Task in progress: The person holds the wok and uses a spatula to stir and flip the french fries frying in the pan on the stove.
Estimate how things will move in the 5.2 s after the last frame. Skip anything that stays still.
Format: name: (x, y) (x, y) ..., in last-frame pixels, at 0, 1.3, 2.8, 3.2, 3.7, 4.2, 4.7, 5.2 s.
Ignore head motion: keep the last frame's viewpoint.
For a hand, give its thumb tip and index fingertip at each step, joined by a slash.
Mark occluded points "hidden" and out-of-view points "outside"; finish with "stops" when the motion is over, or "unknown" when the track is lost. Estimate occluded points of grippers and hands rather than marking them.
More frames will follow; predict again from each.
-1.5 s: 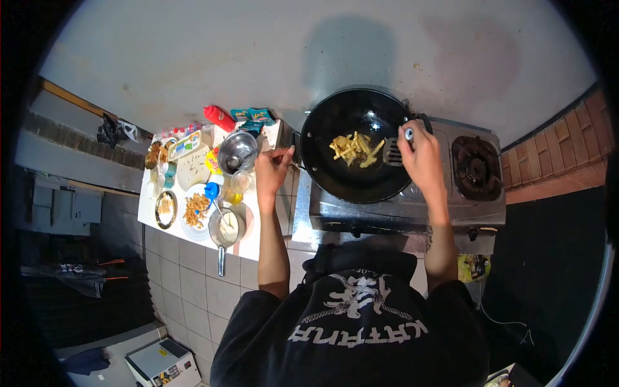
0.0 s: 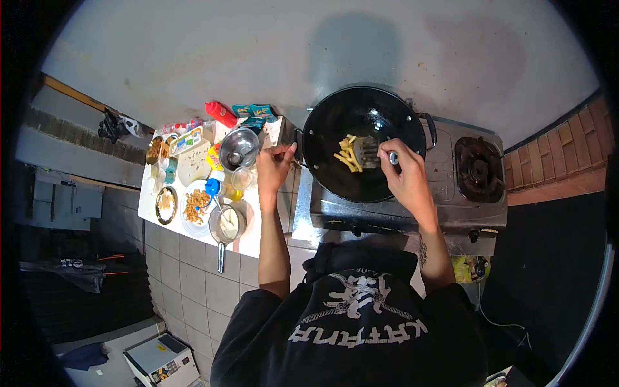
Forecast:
black slotted spatula: (373, 153) (363, 154) (390, 150) (380, 153) (371, 150) (371, 152) (369, 156) (365, 156)
right hand: (381, 153)/(385, 150) (368, 161)/(372, 156) (404, 144)/(408, 143) (396, 149)/(399, 147) (383, 155)/(387, 150) (383, 162)/(385, 157) (381, 167)/(383, 161) (374, 168)/(375, 162)

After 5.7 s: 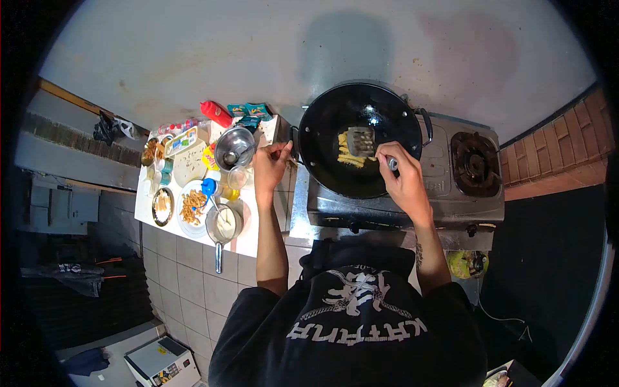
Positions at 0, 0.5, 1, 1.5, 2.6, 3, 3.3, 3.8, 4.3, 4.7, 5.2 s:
black slotted spatula: (368, 146) (373, 149) (371, 147) (360, 129) (358, 125) (359, 124) (365, 134) (365, 142) (369, 151) (367, 151) (364, 158)
right hand: (379, 157)/(381, 152) (396, 141)/(398, 142) (399, 132)/(399, 138) (379, 119)/(382, 121) (366, 116)/(371, 116) (367, 117)/(373, 118) (383, 122)/(386, 123) (392, 129)/(393, 133) (395, 137)/(397, 141) (402, 137)/(400, 143) (395, 141)/(395, 147)

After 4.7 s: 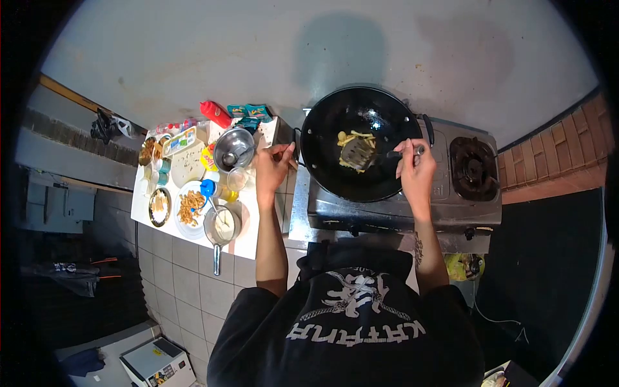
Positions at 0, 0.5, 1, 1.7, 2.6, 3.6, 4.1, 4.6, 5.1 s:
black slotted spatula: (370, 155) (367, 162) (367, 158) (373, 159) (405, 130) (374, 134) (391, 130) stops
right hand: (405, 142)/(403, 148) (399, 146)/(398, 152) (406, 148)/(404, 152) (410, 151)/(409, 154) (431, 126)/(430, 127) (402, 131)/(400, 133) (416, 135)/(416, 135) (409, 144)/(410, 140) (413, 146)/(413, 144)

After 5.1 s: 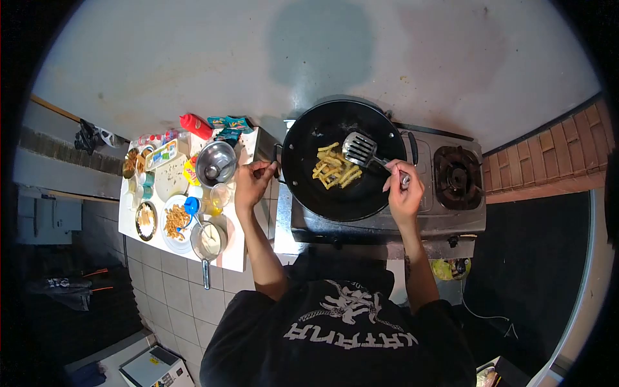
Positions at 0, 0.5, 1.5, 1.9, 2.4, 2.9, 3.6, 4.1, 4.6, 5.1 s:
black slotted spatula: (369, 154) (372, 159) (360, 151) (357, 152) (349, 151) (356, 154) (354, 155) (239, 127) (174, 159) (172, 162)
left hand: (275, 166)/(271, 169) (275, 168)/(271, 169) (274, 168)/(270, 169) (273, 169)/(270, 169) (274, 168)/(270, 168) (275, 168)/(270, 170) (274, 166)/(272, 168) (212, 195)/(207, 188) (190, 225)/(186, 219) (193, 218)/(190, 212)
right hand: (395, 169)/(395, 167) (399, 168)/(399, 166) (384, 157)/(383, 156) (374, 157)/(375, 155) (381, 146)/(379, 146) (386, 153)/(384, 153) (388, 154)/(386, 152) (266, 113)/(264, 113) (186, 159)/(180, 155) (187, 163)/(181, 161)

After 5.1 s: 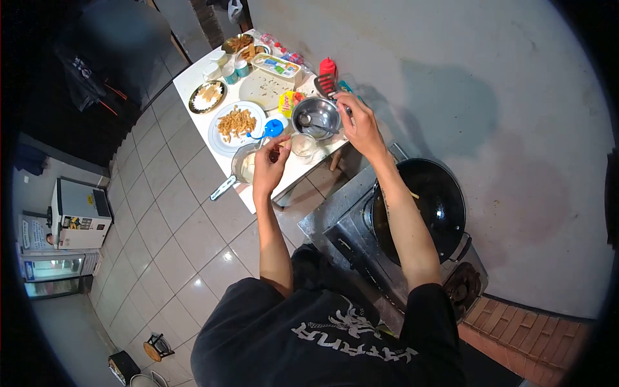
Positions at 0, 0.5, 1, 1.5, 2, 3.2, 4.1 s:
black slotted spatula: (331, 92) (366, 89) (469, 214) (454, 242) (452, 227) (451, 225) (449, 220)
left hand: (289, 145)/(289, 138) (292, 144)/(291, 138) (371, 161)/(372, 155) (388, 171)/(384, 165) (385, 173)/(380, 168) (390, 171)/(386, 168) (391, 170)/(383, 171)
right hand: (341, 107)/(339, 100) (381, 98)/(382, 93) (496, 225)/(492, 225) (464, 242)/(466, 244) (459, 236)/(461, 235) (457, 230)/(460, 232) (453, 230)/(458, 230)

